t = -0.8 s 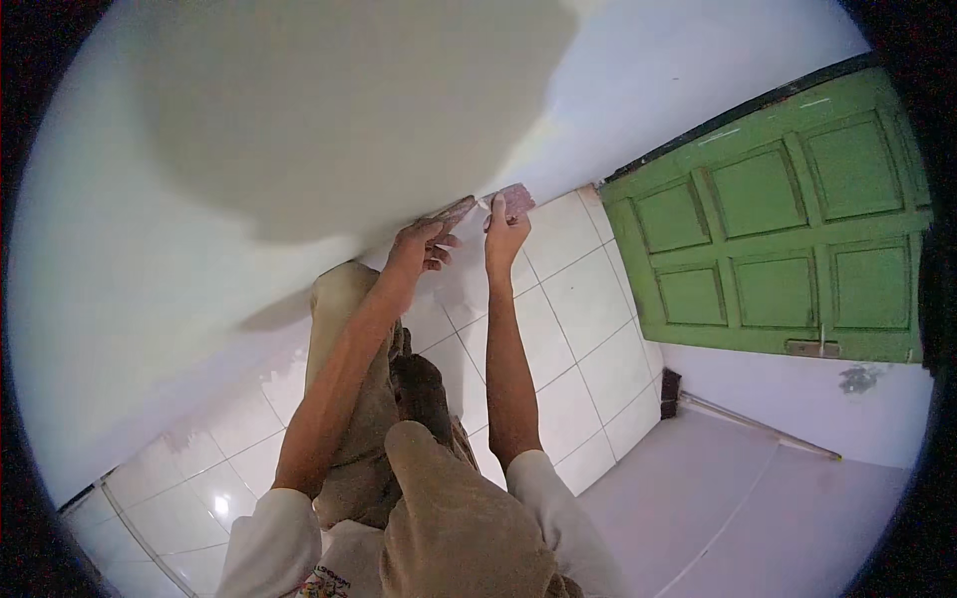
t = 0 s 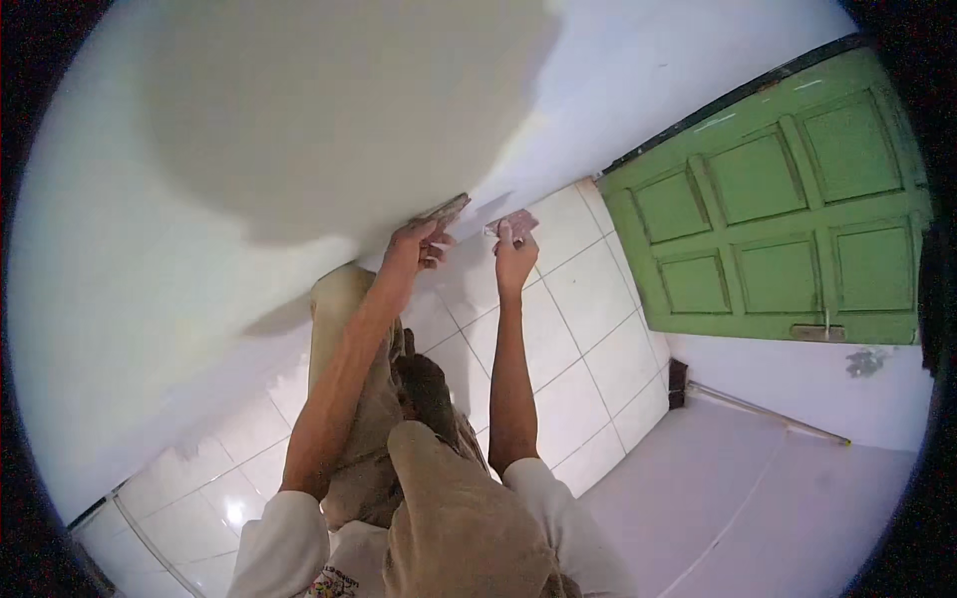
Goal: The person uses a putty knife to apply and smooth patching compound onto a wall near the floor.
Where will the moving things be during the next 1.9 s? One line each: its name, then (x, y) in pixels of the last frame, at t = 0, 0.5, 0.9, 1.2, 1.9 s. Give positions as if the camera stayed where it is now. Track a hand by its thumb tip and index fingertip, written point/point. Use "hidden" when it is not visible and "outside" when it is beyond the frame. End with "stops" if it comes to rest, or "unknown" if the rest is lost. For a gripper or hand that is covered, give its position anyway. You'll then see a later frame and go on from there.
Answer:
wide reddish-brown putty scraper: (514, 224) (511, 230) (513, 229) (517, 209) (521, 167)
right hand: (503, 223)/(501, 229) (504, 226)/(500, 234) (504, 226)/(500, 236) (509, 206)/(503, 219) (509, 168)/(506, 186)

